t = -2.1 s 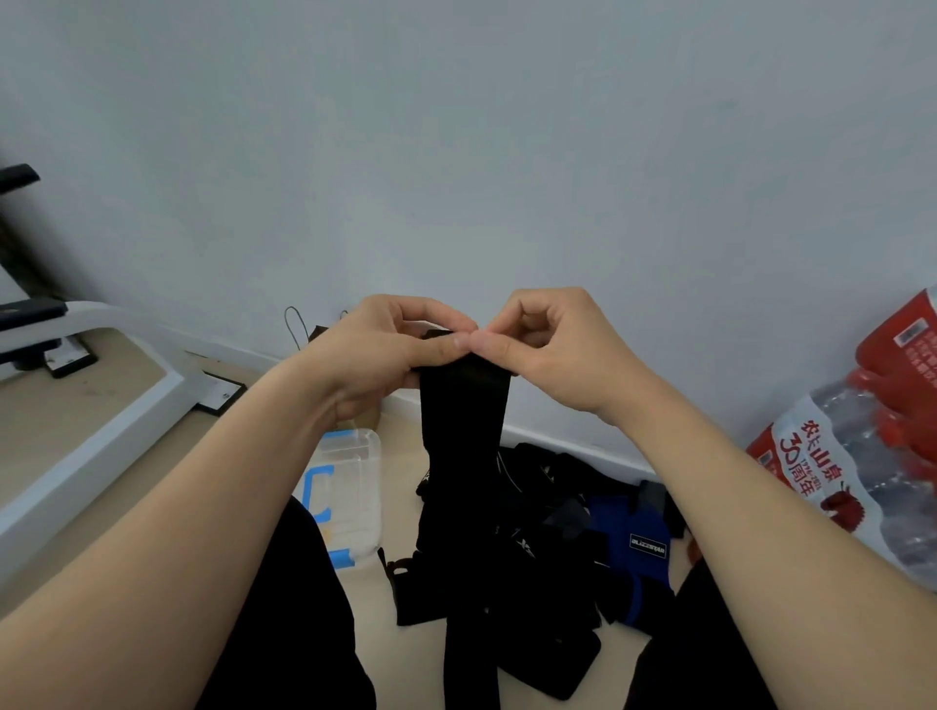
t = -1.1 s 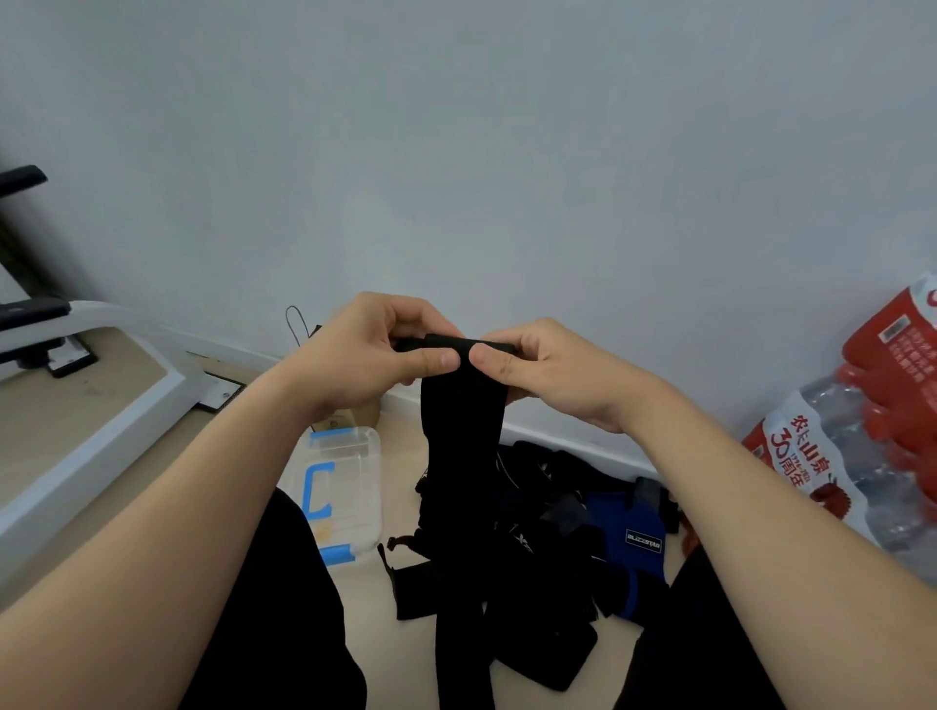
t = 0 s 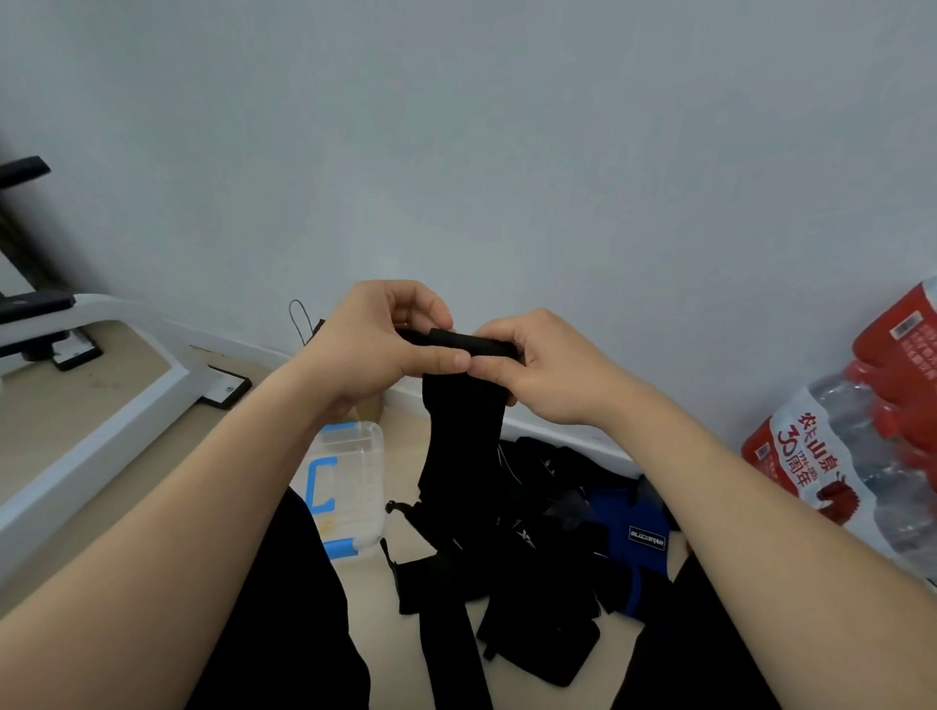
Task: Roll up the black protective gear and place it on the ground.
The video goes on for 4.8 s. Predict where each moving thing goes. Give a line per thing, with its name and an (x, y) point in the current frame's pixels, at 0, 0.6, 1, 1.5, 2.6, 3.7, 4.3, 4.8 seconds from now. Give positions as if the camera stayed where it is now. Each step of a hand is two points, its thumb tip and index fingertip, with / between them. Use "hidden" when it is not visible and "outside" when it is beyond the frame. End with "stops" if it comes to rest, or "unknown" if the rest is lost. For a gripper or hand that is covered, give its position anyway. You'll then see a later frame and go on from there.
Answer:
black wrist wrap with yellow lettering: (463, 447) (460, 445) (466, 433) (471, 411) (461, 400) (464, 387) (468, 363) (454, 355)
left hand: (462, 363)/(444, 334) (458, 367)/(464, 349) (459, 362)/(450, 347) (455, 331)/(465, 332) (455, 315)/(463, 310) (465, 339)/(466, 312) (469, 343)/(477, 298) (454, 305)/(457, 297)
right hand: (472, 363)/(469, 371) (480, 361)/(478, 373) (484, 326)/(476, 377) (485, 325)/(473, 322) (486, 323)/(466, 309) (484, 334)/(474, 324) (490, 332)/(491, 308) (461, 391)/(487, 320)

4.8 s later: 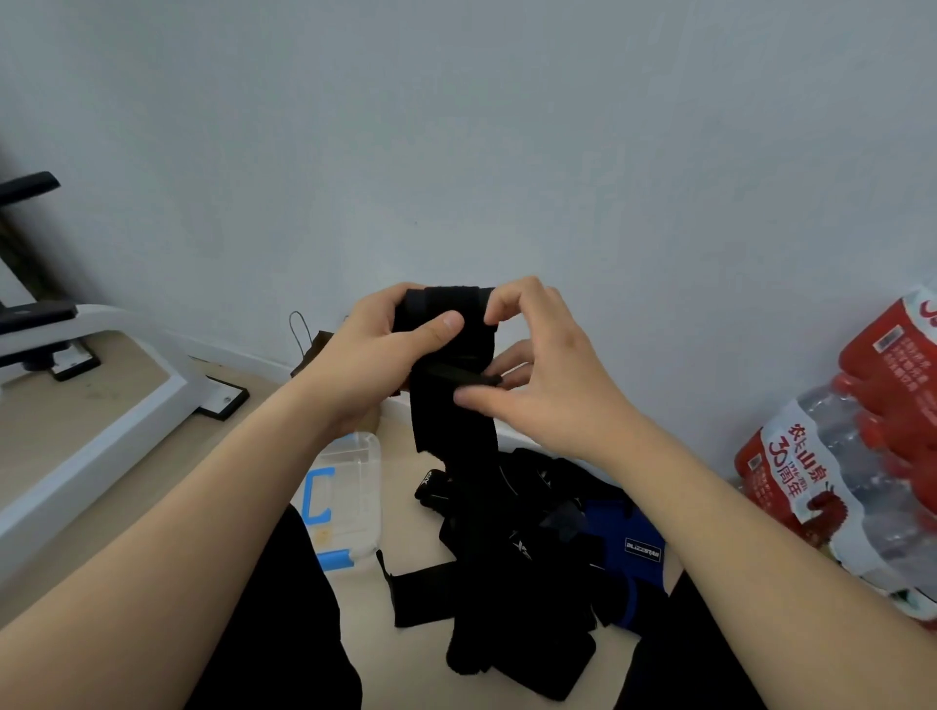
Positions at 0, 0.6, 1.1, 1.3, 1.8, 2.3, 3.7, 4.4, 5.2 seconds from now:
black wrist wrap with yellow lettering: (451, 366) (469, 365) (456, 363) (472, 355) (478, 363) (480, 377) (486, 391) (487, 381) (487, 397)
left hand: (452, 318)/(455, 310) (463, 336)/(473, 305) (448, 349)/(468, 335) (445, 324)/(478, 328) (478, 341)/(479, 316) (485, 344)/(486, 321) (475, 320)/(487, 356) (491, 366)/(480, 335) (474, 330)/(471, 337)
right hand: (458, 401)/(483, 332) (477, 349)/(484, 316) (473, 341)/(474, 299) (488, 344)/(481, 297) (493, 357)/(491, 324) (503, 321)/(491, 344) (484, 330)/(474, 331) (504, 321)/(473, 347) (503, 316)/(490, 341)

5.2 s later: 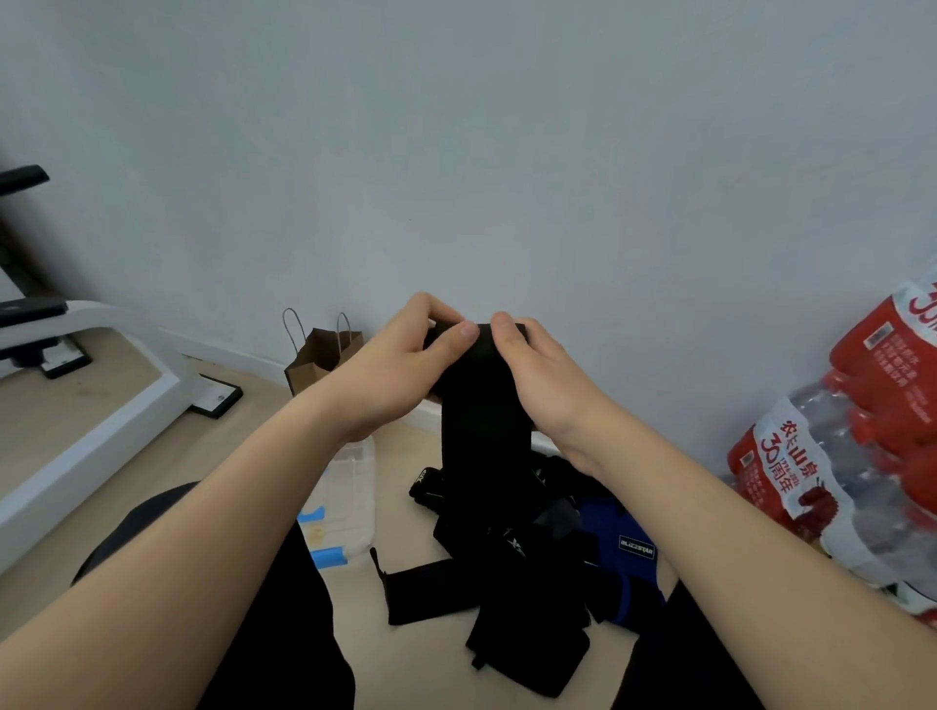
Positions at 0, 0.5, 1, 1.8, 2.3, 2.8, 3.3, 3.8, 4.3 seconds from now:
black wrist wrap with yellow lettering: (480, 392) (476, 396) (469, 403) (503, 319) (518, 325) (512, 367) (504, 348) (511, 356) (500, 379)
left hand: (467, 325)/(464, 331) (477, 337)/(469, 344) (464, 358)/(462, 321) (470, 367)/(478, 344) (483, 387)/(509, 356) (524, 390)/(493, 325) (529, 357)/(504, 356) (530, 380)/(511, 308) (477, 322)/(502, 351)
right hand: (497, 310)/(483, 336) (489, 336)/(483, 327) (492, 362)/(496, 339) (536, 288)/(533, 317) (556, 274)/(556, 310) (535, 339)/(520, 356) (532, 332)/(512, 325) (517, 332)/(510, 336) (493, 320)/(479, 336)

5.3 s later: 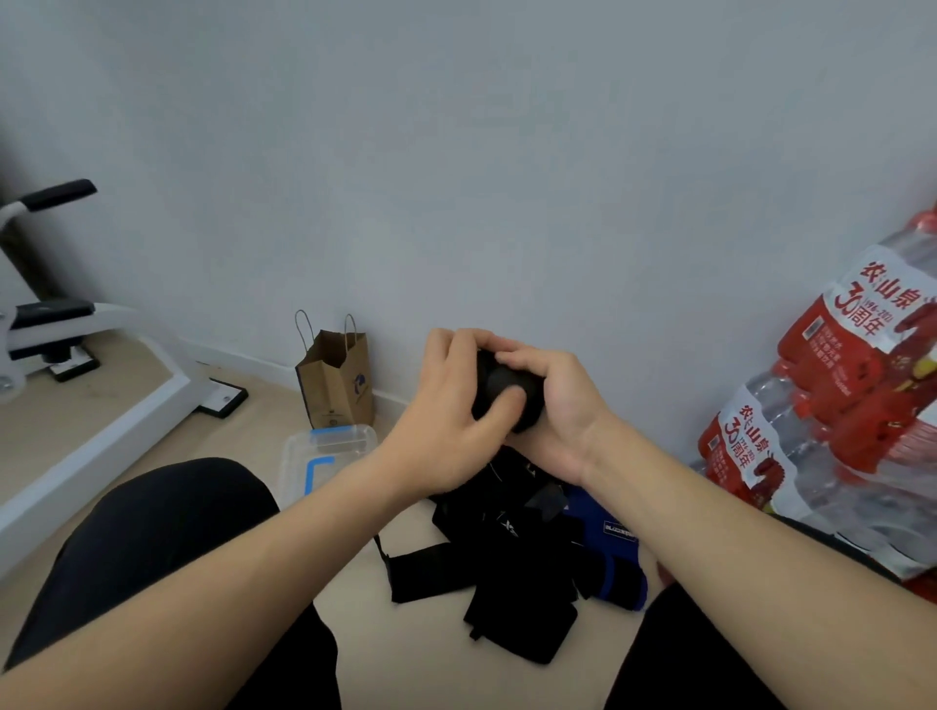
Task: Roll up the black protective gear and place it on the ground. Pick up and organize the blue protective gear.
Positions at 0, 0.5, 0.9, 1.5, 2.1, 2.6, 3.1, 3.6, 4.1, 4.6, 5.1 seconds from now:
black wrist wrap with yellow lettering: (508, 389) (455, 456) (380, 607) (363, 592) (348, 579) stops
long black support strap: hidden hidden hidden (540, 555) (509, 545) (537, 590) (516, 588) (516, 585) (506, 589) (464, 638) (474, 638)
left hand: (509, 387)/(500, 348) (474, 502)/(465, 442) (382, 620)/(374, 594) (362, 570)/(372, 564) (515, 519)/(521, 549) (530, 598)/(536, 590) (461, 581)/(460, 580) (506, 595)/(504, 606) (441, 605)/(437, 630) (447, 580)/(457, 597) (406, 559)/(411, 552)
right hand: (496, 365)/(464, 343) (471, 448)/(495, 464) (510, 641)/(509, 649) (543, 553)/(557, 564) (518, 552)/(518, 530) (557, 583)/(575, 556) (548, 559)/(550, 549) (557, 554)/(543, 578) (645, 565)/(646, 547) (501, 682)/(497, 647) (497, 686)/(499, 686)

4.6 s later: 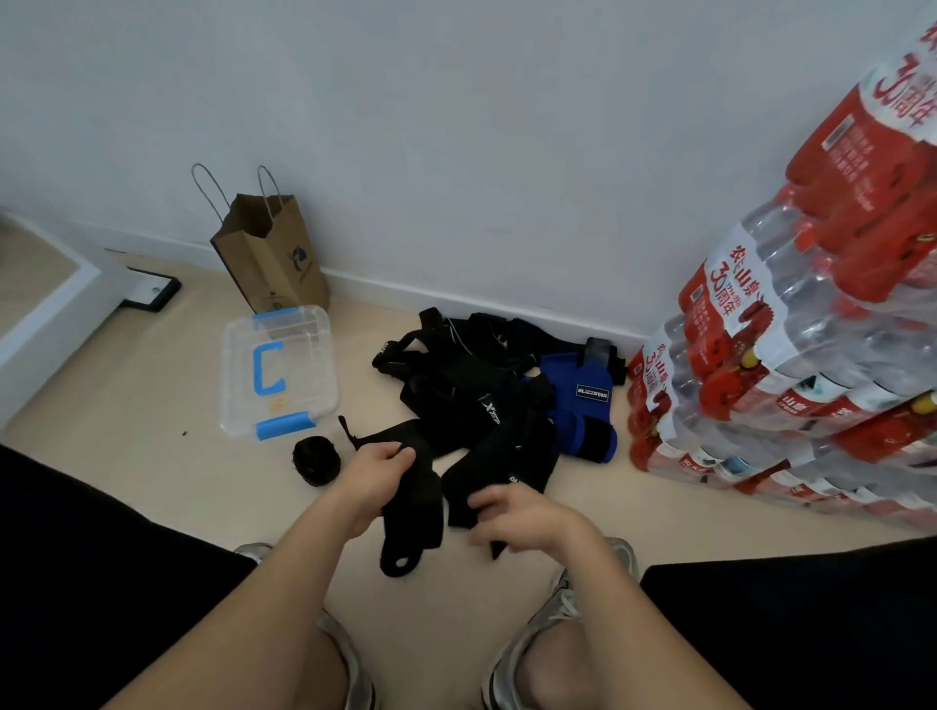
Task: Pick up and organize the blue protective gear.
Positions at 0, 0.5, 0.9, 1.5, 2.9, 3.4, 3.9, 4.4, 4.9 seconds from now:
long black support strap: (425, 505) (440, 500) (434, 471) (404, 477) (411, 458) (433, 521) stops
wide black padded brace: hidden (463, 370) (463, 370) (463, 370) (468, 399) (484, 377) (463, 412) stops
blue wrist wrap with logo patch: (590, 401) (590, 401) (590, 401) (590, 401) (590, 401) (590, 401) (590, 401) (590, 401) (576, 350)
left hand: (410, 453)/(422, 467) (370, 436)/(375, 429) (383, 420)/(392, 433) (408, 429)/(413, 442) (392, 448)/(402, 446) (418, 437)/(410, 459) (415, 445)/(398, 439) (519, 503)/(555, 466) (494, 500)/(494, 483)
right hand: (469, 538)/(467, 507) (469, 539)/(470, 539) (462, 426)/(459, 398) (448, 478)/(422, 444) (478, 423)/(474, 419) (521, 338)/(516, 348) (539, 417)/(531, 424) (590, 443)/(617, 437) (584, 362)/(582, 358)

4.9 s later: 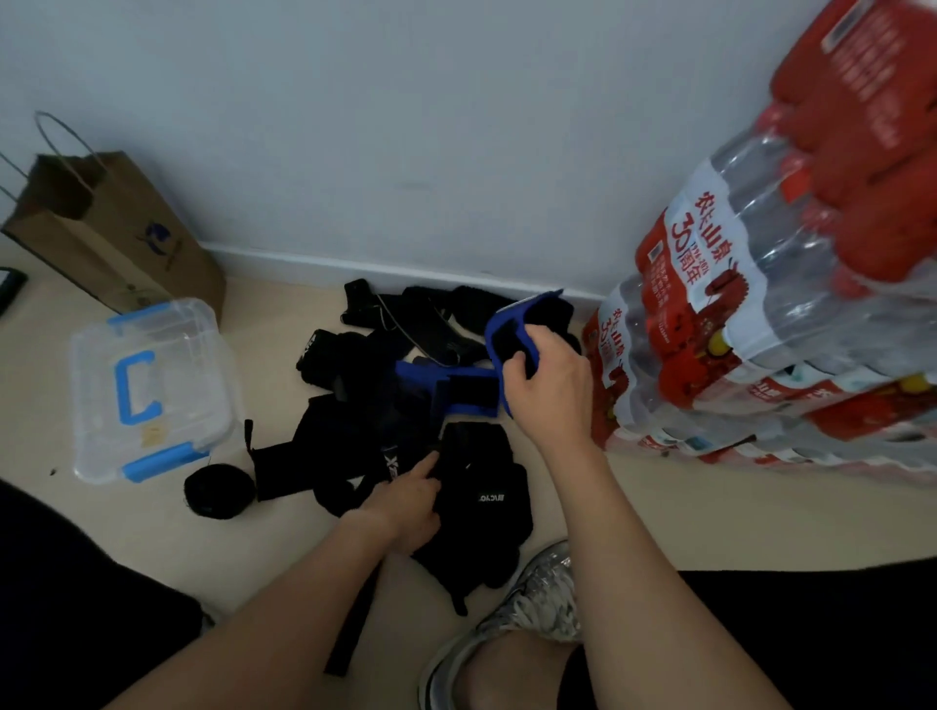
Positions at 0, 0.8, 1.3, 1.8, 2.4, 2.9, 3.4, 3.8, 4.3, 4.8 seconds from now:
blue wrist wrap with logo patch: (515, 334) (333, 504) (320, 603) (305, 600) (347, 553) (338, 558) (344, 543) (355, 546) (344, 567) (247, 567)
blue wrist wrap with black velcro: (457, 388) (457, 388) (457, 388) (457, 388) (456, 383) (443, 380) (438, 321) (439, 238) (493, 458) (326, 559)
left hand: (434, 513)/(435, 489) (315, 415)/(344, 440) (323, 450)/(318, 474) (335, 511)/(299, 497) (367, 445)/(373, 449) (346, 479)/(352, 465) (378, 446)/(380, 457) (354, 452)/(361, 463) (321, 493)/(366, 470) (279, 477)/(292, 485)
right hand: (523, 354)/(520, 349) (348, 588)/(360, 549) (377, 648)/(363, 611) (389, 603)/(333, 567) (481, 417)/(478, 411) (466, 414)/(484, 383) (469, 338)/(470, 343) (496, 270)/(501, 264) (477, 410)/(489, 428) (317, 563)/(294, 558)

